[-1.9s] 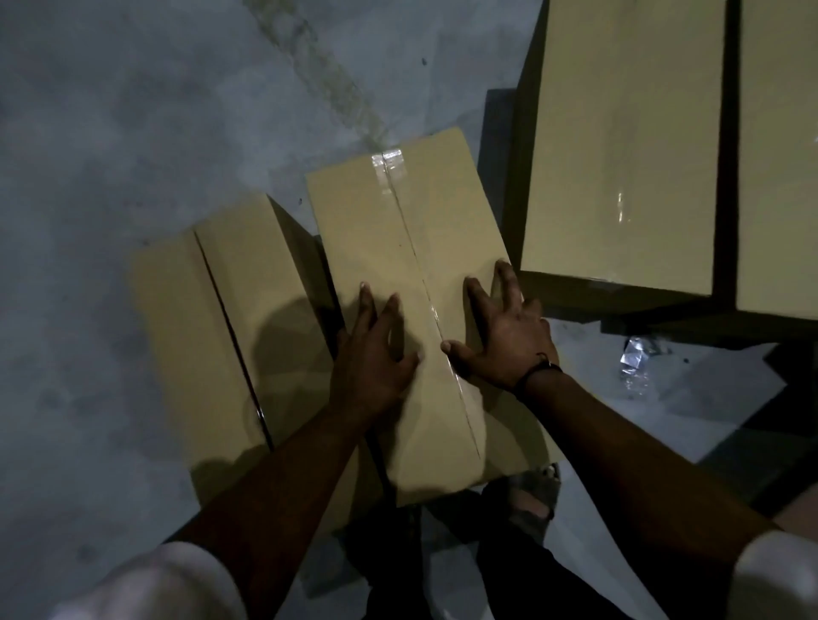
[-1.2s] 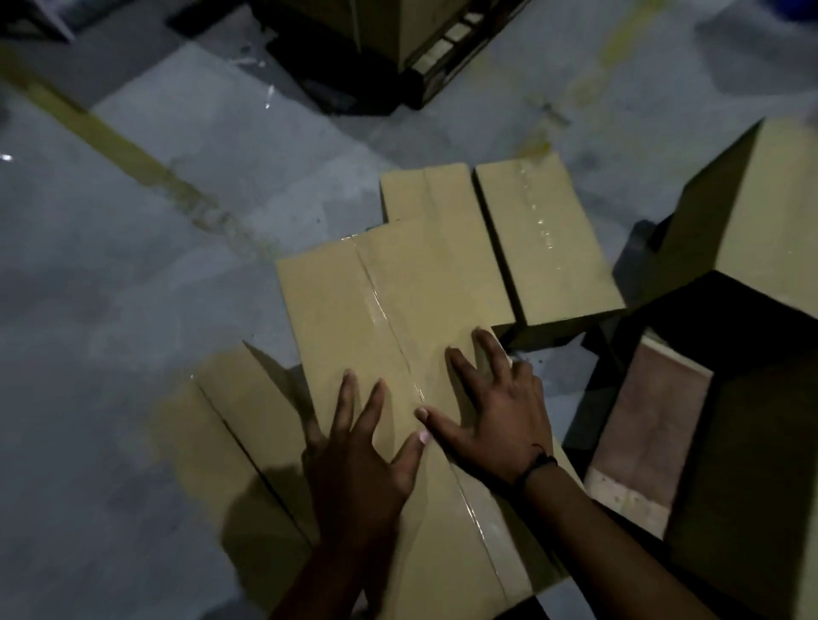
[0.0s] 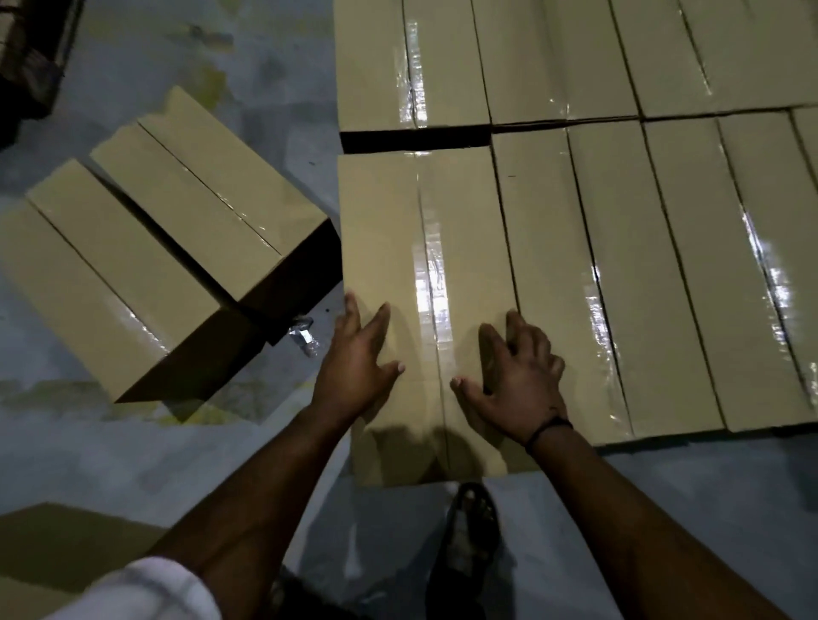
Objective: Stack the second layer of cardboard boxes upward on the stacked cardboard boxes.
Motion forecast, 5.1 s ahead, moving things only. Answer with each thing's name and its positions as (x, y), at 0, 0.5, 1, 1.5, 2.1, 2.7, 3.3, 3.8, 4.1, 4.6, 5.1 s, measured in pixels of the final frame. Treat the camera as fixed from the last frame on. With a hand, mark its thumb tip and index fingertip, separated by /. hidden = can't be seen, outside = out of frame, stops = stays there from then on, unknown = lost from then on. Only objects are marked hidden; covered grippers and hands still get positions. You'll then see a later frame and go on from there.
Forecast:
taped brown cardboard box: (432, 307) (430, 307) (429, 287) (429, 287) (429, 289) (431, 287) (433, 275) stops
left hand: (403, 361)/(380, 299) (394, 362)/(367, 299) (389, 349)/(369, 290) (389, 351)/(371, 289) (390, 357)/(372, 290) (384, 384)/(372, 319) outside unknown
right hand: (456, 385)/(487, 324) (473, 474)/(511, 372) (475, 449)/(506, 364) (562, 448)/(517, 396) (557, 421)/(504, 367) (489, 432)/(497, 379) outside/(71, 380) outside outside outside outside

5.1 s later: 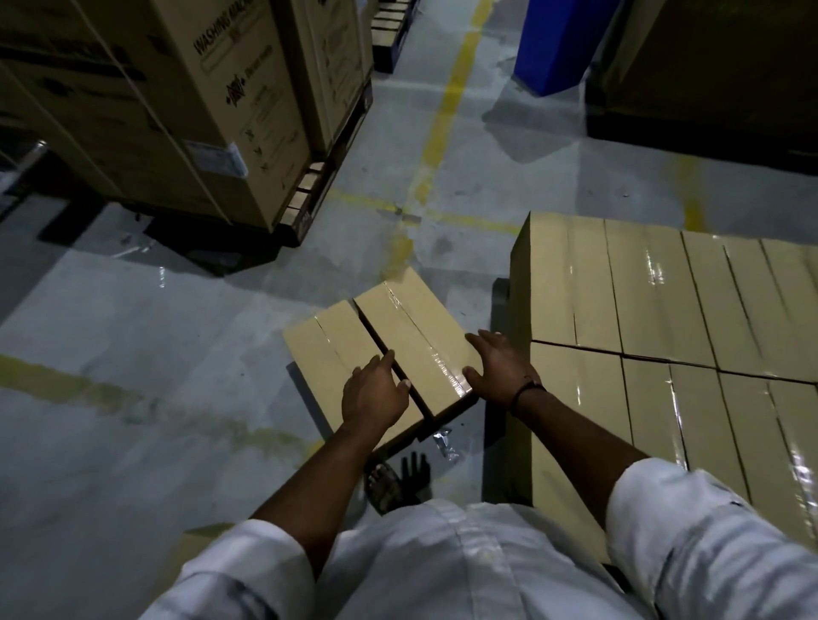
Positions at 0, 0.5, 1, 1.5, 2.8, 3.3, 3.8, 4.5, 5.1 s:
taped brown cardboard box: (419, 339) (419, 339) (419, 339) (423, 322) (619, 220) (620, 222) (619, 221) stops
left hand: (406, 380)/(387, 350) (400, 336)/(377, 321) (423, 344)/(399, 332) (432, 325)/(403, 309) (620, 251)/(604, 217) (622, 254)/(607, 218) (621, 260)/(607, 227) (629, 302)/(614, 262) (626, 299)/(611, 261)
right hand: (467, 366)/(470, 332) (447, 341)/(449, 316) (438, 337)/(439, 316) (430, 327)/(437, 301) (618, 240)/(644, 222) (621, 245)/(646, 225) (619, 245)/(646, 226) (629, 267)/(656, 253) (627, 264)/(652, 252)

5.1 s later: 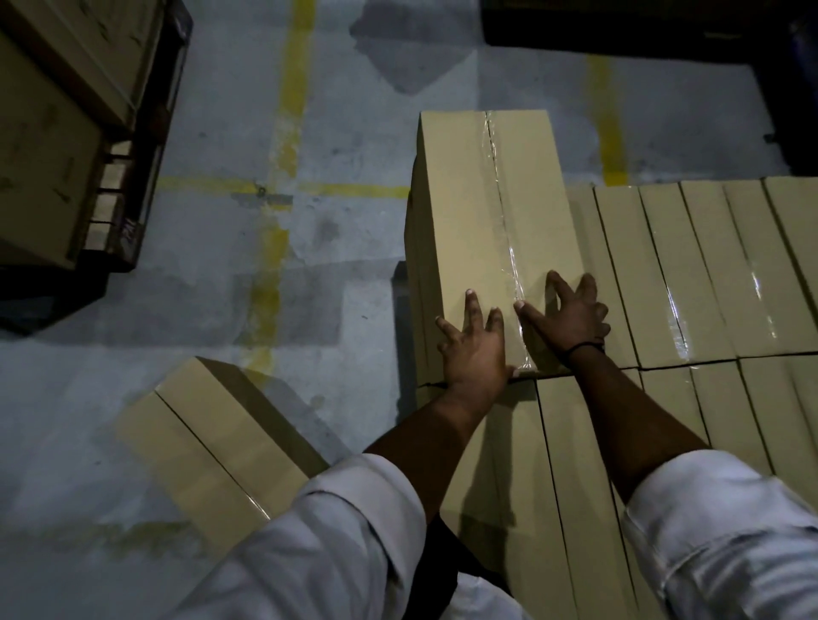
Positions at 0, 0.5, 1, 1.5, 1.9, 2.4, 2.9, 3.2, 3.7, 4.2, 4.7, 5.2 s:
taped brown cardboard box: (506, 233) (522, 238) stops
taped brown cardboard box: (213, 454) (213, 454) (213, 454) (207, 461) (205, 472) (200, 534) outside outside outside outside outside outside
left hand: (517, 370)/(495, 308) (406, 335)/(394, 305) (224, 467)/(205, 454) (215, 493)/(183, 483) (206, 494)/(177, 477) (206, 563)/(152, 519) outside outside outside outside outside outside/(799, 390)
right hand: (517, 307)/(550, 277) (421, 305)/(437, 278) (262, 425)/(268, 401) (241, 465)/(235, 427) (217, 479)/(227, 429) (199, 537)/(251, 460) outside outside outside outside outside outside

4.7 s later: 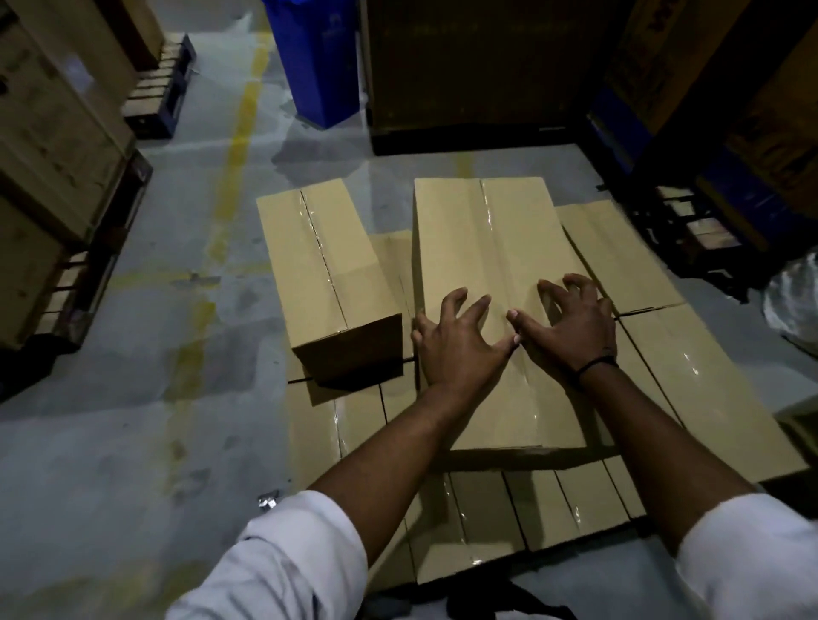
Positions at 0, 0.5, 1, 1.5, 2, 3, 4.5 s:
taped brown cardboard box: (322, 258) (322, 258) (322, 258) (322, 258) (316, 259) (307, 254) (302, 252)
taped brown cardboard box: (509, 307) (485, 297) (465, 312) (439, 279) (416, 258) (404, 261) (402, 247)
left hand: (519, 331)/(484, 295) (492, 332)/(465, 306) (429, 341)/(412, 314) (410, 341)/(385, 306) (347, 347)/(341, 311) (262, 345)/(278, 314) (374, 324)/(365, 292)
right hand: (514, 316)/(543, 285) (487, 314)/(501, 287) (464, 419)/(463, 366) (429, 369)/(431, 329) (390, 333)/(389, 300) (353, 324)/(348, 306) (392, 319)/(390, 292)

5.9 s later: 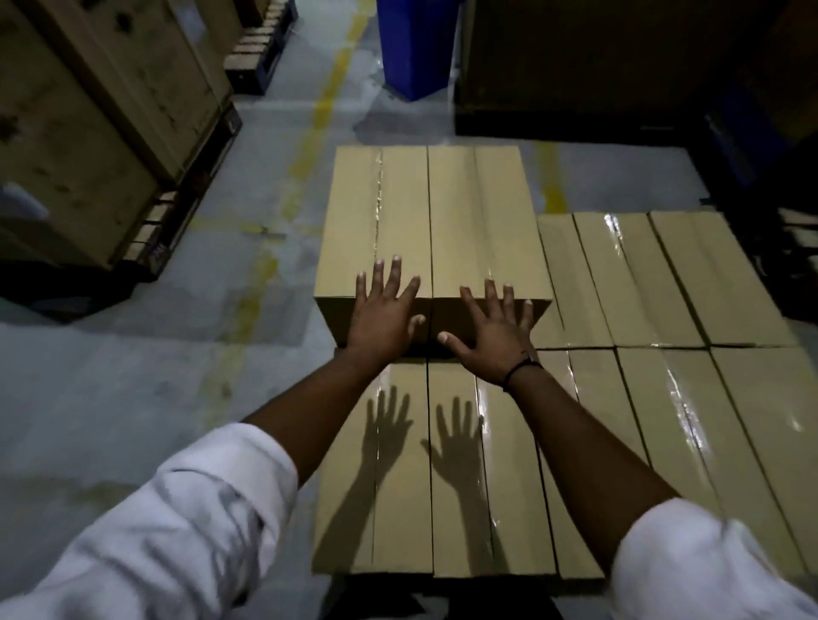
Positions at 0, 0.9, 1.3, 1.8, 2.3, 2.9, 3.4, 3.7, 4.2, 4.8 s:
left hand: (416, 318)/(408, 273) outside outside outside outside outside outside outside outside outside
right hand: (441, 330)/(466, 282) outside outside outside outside outside outside outside outside outside

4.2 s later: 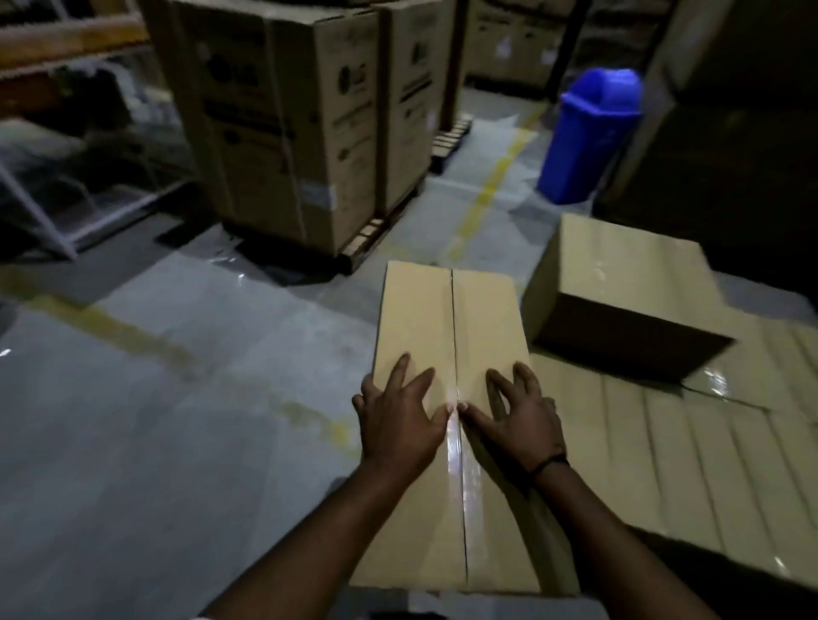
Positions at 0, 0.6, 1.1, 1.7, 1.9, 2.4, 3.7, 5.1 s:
taped brown cardboard box: (458, 409) outside outside outside outside outside (780, 338) (763, 294)
left hand: (463, 402)/(441, 367) outside outside outside outside outside (749, 337)/(735, 315) (731, 314)/(723, 298)
right hand: (472, 405)/(502, 370) outside outside outside outside outside (769, 385)/(769, 365) (746, 326)/(746, 310)

